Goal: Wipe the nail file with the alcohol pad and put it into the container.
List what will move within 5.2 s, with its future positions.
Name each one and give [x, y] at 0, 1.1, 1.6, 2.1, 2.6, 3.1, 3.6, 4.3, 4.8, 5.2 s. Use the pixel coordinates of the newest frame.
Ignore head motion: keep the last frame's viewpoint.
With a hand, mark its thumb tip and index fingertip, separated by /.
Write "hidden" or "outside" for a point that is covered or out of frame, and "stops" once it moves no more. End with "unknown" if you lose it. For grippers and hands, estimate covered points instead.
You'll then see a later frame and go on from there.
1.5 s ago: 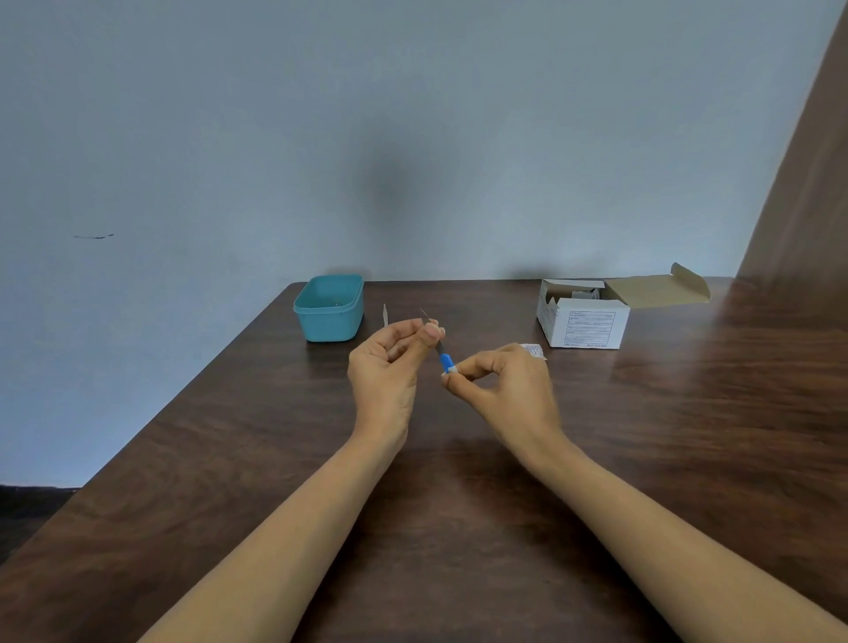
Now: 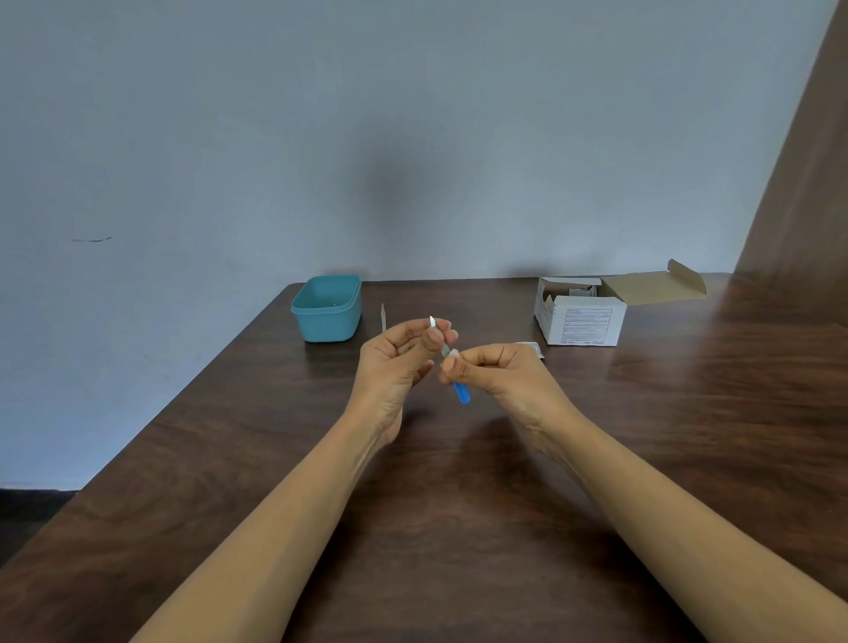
nail file with blue handle: [450, 369] [473, 341] [476, 344] [487, 357] [491, 353] [486, 356] [477, 348] [411, 321] [326, 267] hidden
white alcohol pad: [453, 354] [467, 344] [471, 341] [490, 326] [490, 323] [489, 324] [477, 312] [432, 282] [423, 312] [423, 316]
left hand: [443, 330]/[449, 325] [451, 337]/[464, 350] [473, 362]/[481, 368] [485, 377]/[487, 381] [491, 373]/[497, 385] [484, 377]/[492, 389] [476, 371]/[485, 382] [409, 337]/[416, 349] [324, 271]/[313, 274] [310, 297]/[315, 287]
right hand: [443, 362]/[440, 372] [461, 334]/[454, 343] [465, 336]/[466, 335] [487, 318]/[497, 317] [487, 323]/[494, 316] [488, 326]/[500, 314] [475, 302]/[491, 302] [434, 280]/[450, 286] [426, 304]/[441, 308] [426, 306]/[439, 309]

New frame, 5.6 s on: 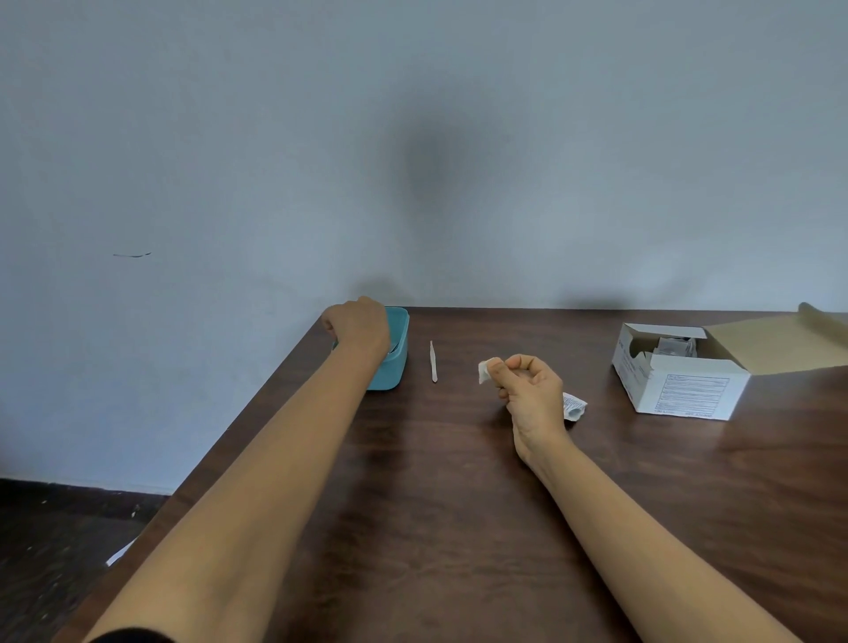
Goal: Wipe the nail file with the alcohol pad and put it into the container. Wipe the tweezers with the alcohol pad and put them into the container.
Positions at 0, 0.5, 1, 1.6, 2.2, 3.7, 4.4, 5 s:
white alcohol pad: [486, 370] [503, 361] [509, 361] [528, 367] [604, 411] [599, 415] [592, 420] [596, 423]
metal tweezers: [433, 362] hidden hidden [472, 371] [570, 434] [577, 455] stops
left hand: [362, 339]/[361, 329] [440, 346]/[429, 333] [434, 359]/[430, 357] [456, 389]/[448, 385] [564, 439]/[562, 456] [564, 450]/[558, 464] [564, 460]/[561, 466] [567, 462]/[562, 470]
right hand: [489, 359]/[506, 364] [508, 355]/[522, 361] [514, 354]/[526, 360] [530, 365]/[545, 368] [602, 410]/[618, 410] [604, 421]/[629, 415] [604, 418]/[624, 410] [598, 424]/[621, 412]

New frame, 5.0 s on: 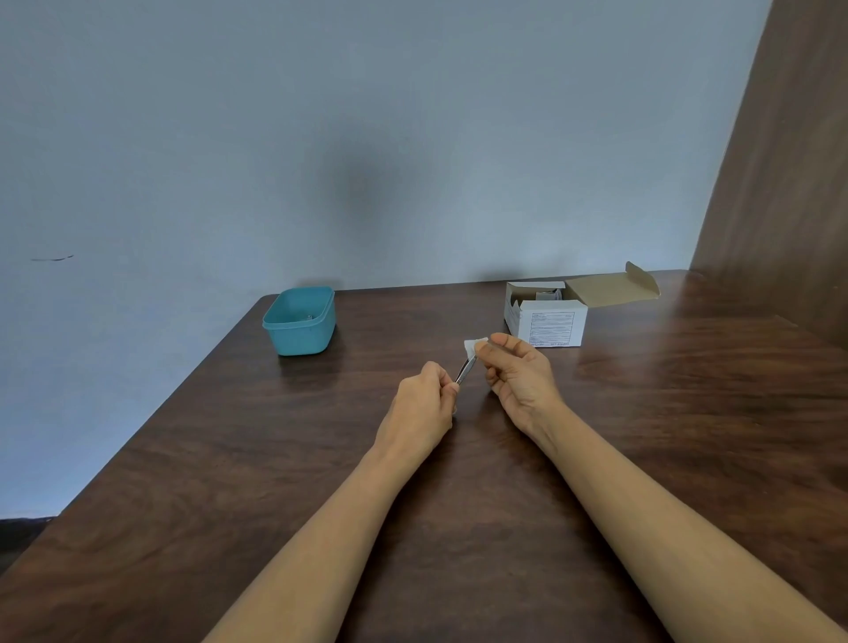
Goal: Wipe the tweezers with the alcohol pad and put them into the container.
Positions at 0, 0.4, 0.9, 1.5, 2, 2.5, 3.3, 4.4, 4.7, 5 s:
right hand: [474, 347]/[490, 337] [472, 349]/[489, 340] [469, 347]/[483, 345] [484, 346]/[481, 338] [475, 349]/[482, 339] [468, 350]/[485, 341] [481, 346]/[500, 339] [482, 345]/[509, 342] stops

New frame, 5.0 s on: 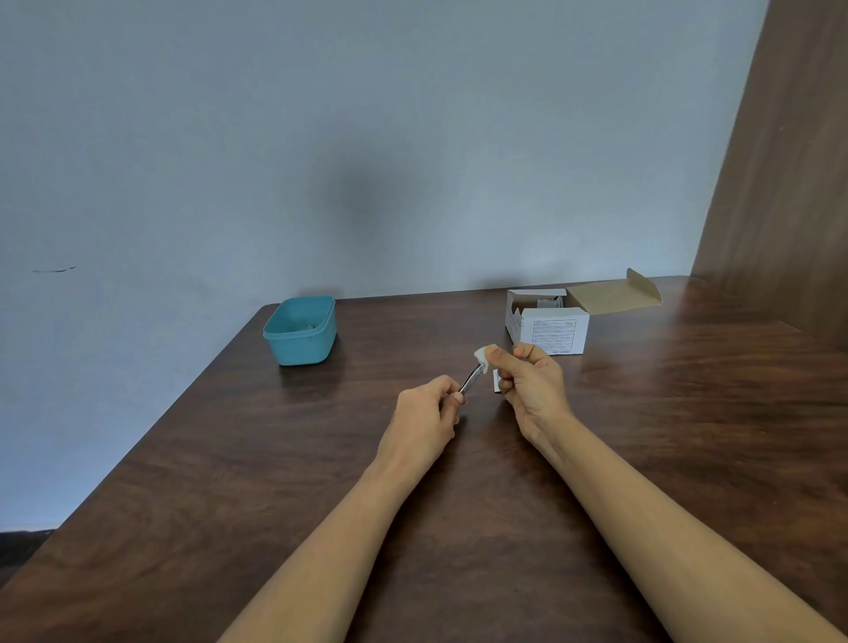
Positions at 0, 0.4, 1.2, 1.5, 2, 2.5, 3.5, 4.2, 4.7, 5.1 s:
white alcohol pad: [482, 355] [480, 353] [483, 355] [482, 352] [479, 352] [478, 359] [482, 356] [472, 361] [458, 376] [488, 350]
right hand: [483, 350]/[513, 354] [484, 351]/[511, 346] [485, 350]/[514, 347] [485, 347]/[514, 351] [478, 352]/[513, 351] [479, 355]/[506, 356] [483, 354]/[515, 357] [471, 355]/[507, 363] [458, 376]/[486, 370] [480, 347]/[519, 354]

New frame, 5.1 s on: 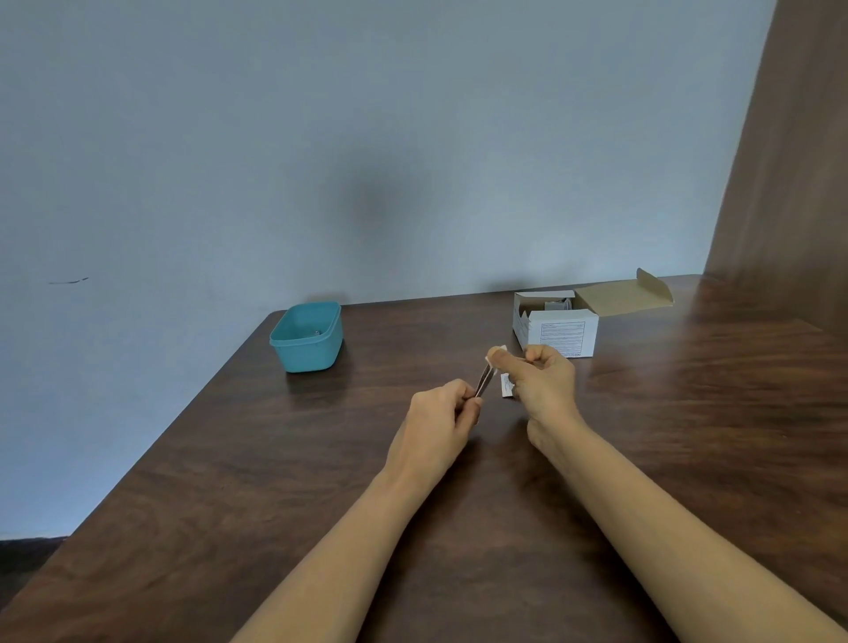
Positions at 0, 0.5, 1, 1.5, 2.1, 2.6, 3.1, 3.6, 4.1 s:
white alcohol pad: [494, 354] [478, 369] [471, 377] [493, 357] [492, 353] [495, 352] [472, 367] [487, 360] [487, 362]
right hand: [486, 351]/[526, 358] [468, 369]/[507, 376] [462, 383]/[505, 377] [487, 352]/[524, 364] [495, 352]/[529, 356] [494, 346]/[529, 358] [469, 364]/[509, 368] [481, 352]/[522, 359] [481, 356]/[523, 367]

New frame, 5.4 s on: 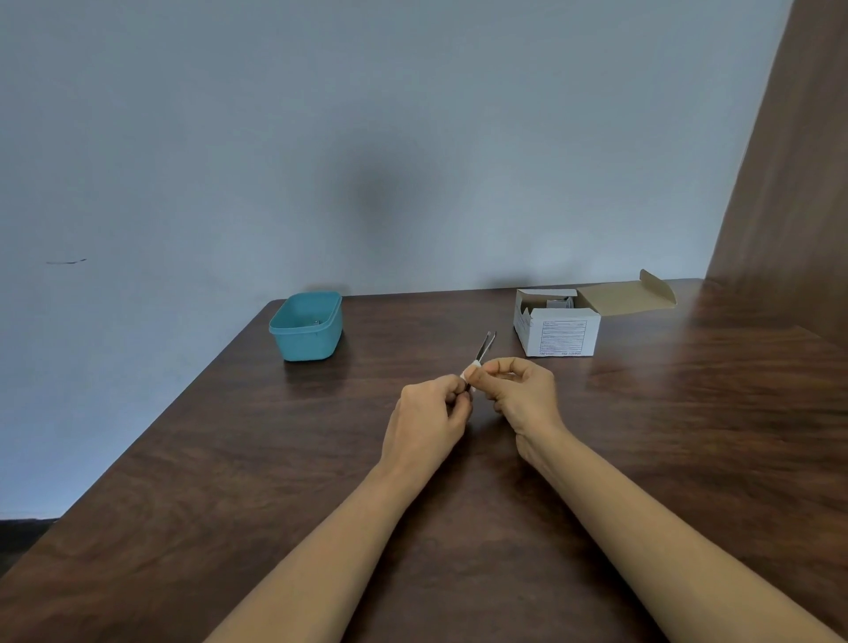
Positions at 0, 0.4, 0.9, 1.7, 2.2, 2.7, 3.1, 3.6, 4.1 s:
white alcohol pad: [470, 371] [473, 365] [464, 370] [464, 371] [502, 347] [501, 350] [517, 334] [492, 345] [494, 342]
metal tweezers: [473, 369] [475, 366] [471, 362] [473, 363] [480, 378] [476, 386] [473, 375] [465, 370] [472, 373]
left hand: [470, 390]/[472, 399] [470, 391]/[473, 396] [465, 391]/[467, 398] [461, 386]/[459, 401] [470, 392]/[474, 401] [477, 394]/[473, 389] [468, 382]/[467, 385] [461, 377]/[463, 385] [466, 382]/[469, 392]
right hand: [462, 369]/[478, 372] [466, 359]/[476, 374] [459, 368]/[465, 382] [457, 374]/[462, 386] [492, 344]/[494, 357] [493, 350]/[492, 356] [514, 332]/[517, 339] [486, 348]/[486, 351] [492, 337]/[491, 341]

